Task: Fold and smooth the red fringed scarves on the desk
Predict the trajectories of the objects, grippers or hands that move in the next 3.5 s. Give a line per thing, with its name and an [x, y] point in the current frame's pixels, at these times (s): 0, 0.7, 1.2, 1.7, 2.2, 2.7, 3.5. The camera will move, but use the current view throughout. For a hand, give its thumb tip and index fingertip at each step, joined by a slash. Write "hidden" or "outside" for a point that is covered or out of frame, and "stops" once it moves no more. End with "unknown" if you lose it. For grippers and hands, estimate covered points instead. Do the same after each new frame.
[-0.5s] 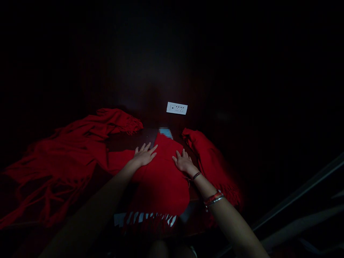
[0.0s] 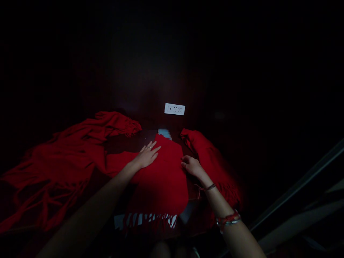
right hand: [183, 162]/[181, 158] [181, 162]/[182, 159] [184, 165]/[180, 164] [184, 170]/[177, 162] [165, 164]/[168, 156] [165, 161]/[172, 153] [156, 152]/[158, 146]

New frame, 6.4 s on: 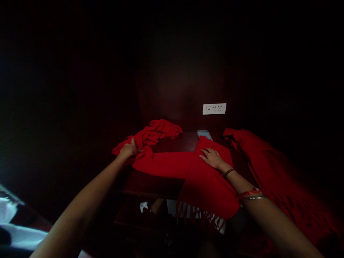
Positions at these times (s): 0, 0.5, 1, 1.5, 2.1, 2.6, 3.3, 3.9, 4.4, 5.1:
red fringed scarf: [196, 172] [196, 172] [195, 172] [198, 172] [198, 171] [197, 168] [215, 173] [211, 173] [210, 174] [208, 174]
left hand: [141, 149]/[133, 143] [174, 125]/[177, 121] [163, 148]/[161, 147] [196, 132]/[197, 130] [168, 158]/[169, 152] [171, 141]/[171, 146] [198, 150]/[200, 147] [188, 154]/[188, 147] [184, 153]/[186, 152] [197, 172]/[196, 155]
right hand: [200, 156]/[200, 151] [199, 150]/[197, 145] [197, 153]/[195, 147] [211, 144]/[209, 136] [216, 142]/[221, 129] [217, 152]/[210, 154] [232, 153]/[229, 149] [220, 148]/[221, 149] [215, 152]/[215, 153] [208, 154]/[206, 146]

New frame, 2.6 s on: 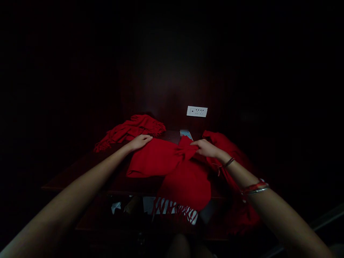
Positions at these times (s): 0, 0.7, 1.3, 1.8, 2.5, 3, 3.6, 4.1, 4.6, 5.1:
red fringed scarf: [177, 165] [193, 169] [190, 169] [189, 171] [187, 171] [181, 170] stops
left hand: [154, 137]/[154, 143] [180, 148]/[182, 145] [170, 152]/[171, 144] [166, 150]/[168, 149] [177, 168]/[178, 152] [168, 165]/[173, 150] [175, 166]/[175, 152] [163, 146]/[160, 141] [168, 148]/[169, 147] [173, 157]/[173, 147]
right hand: [197, 150]/[191, 151] [209, 151]/[207, 148] [199, 147]/[200, 148] [194, 150]/[194, 151] [188, 152]/[187, 144] [184, 171]/[181, 153] [185, 165]/[184, 152] [185, 163]/[186, 151] [198, 146]/[195, 143] [197, 150]/[195, 149]

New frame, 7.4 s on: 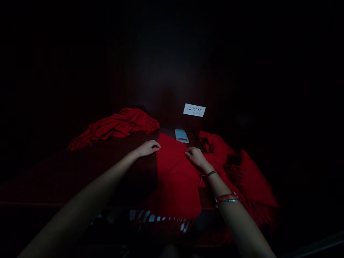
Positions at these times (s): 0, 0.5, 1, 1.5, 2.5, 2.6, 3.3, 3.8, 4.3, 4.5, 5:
red fringed scarf: [179, 175] [177, 180] [178, 177] [177, 178] [176, 180] [176, 178] [176, 175] [177, 175] [174, 176] [174, 176] [175, 181]
left hand: [159, 148]/[161, 149] [155, 147]/[160, 148] [159, 151]/[161, 152] [170, 149]/[169, 144] [165, 161]/[151, 144] [165, 161]/[151, 144] [164, 161]/[152, 145] [164, 157]/[159, 146] [163, 149]/[162, 143] [165, 149]/[165, 145] [159, 145]/[163, 151]
right hand: [186, 152]/[186, 153] [174, 175]/[169, 176] [186, 172]/[183, 174] [185, 159]/[186, 153] [163, 137]/[166, 138] [164, 136]/[165, 138] [167, 131]/[168, 133] [166, 136]/[167, 132] [172, 154]/[174, 148] [177, 151]/[176, 145] [184, 185]/[173, 163]

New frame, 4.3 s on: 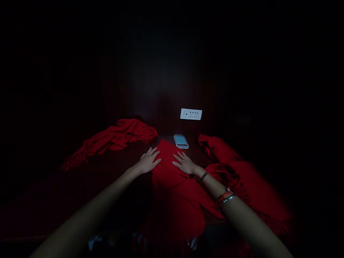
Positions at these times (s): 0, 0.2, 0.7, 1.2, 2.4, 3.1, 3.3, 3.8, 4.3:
left hand: [162, 159]/[160, 152] [164, 158]/[164, 153] [157, 155]/[162, 160] [158, 164]/[160, 163] [152, 165]/[157, 163] [156, 161]/[158, 158] [160, 171]/[162, 160] [162, 166]/[163, 159] [159, 161]/[159, 163]
right hand: [172, 163]/[173, 155] [177, 160]/[176, 153] [185, 198]/[172, 174] [195, 169]/[192, 172] [191, 162]/[193, 164] [193, 172]/[195, 173] [197, 172]/[198, 172] [199, 169]/[198, 166] [194, 165]/[196, 166]

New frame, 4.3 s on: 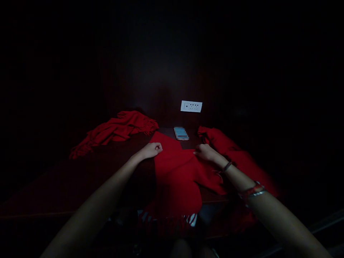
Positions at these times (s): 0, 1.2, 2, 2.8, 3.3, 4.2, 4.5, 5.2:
red fringed scarf: [178, 175] [176, 170] [172, 168] [175, 170] [174, 169] [176, 172] [176, 171] [174, 169]
left hand: [161, 151]/[161, 153] [163, 160]/[171, 156] [155, 178]/[153, 172] [155, 173]/[157, 167] [153, 171]/[157, 166] [164, 162]/[165, 156] [162, 162]/[160, 155] [152, 156]/[151, 151]
right hand: [194, 154]/[196, 155] [194, 177]/[186, 172] [185, 179]/[182, 170] [193, 175]/[193, 172] [190, 186]/[192, 186] [191, 164]/[191, 156] [201, 151]/[201, 151] [190, 145]/[189, 143]

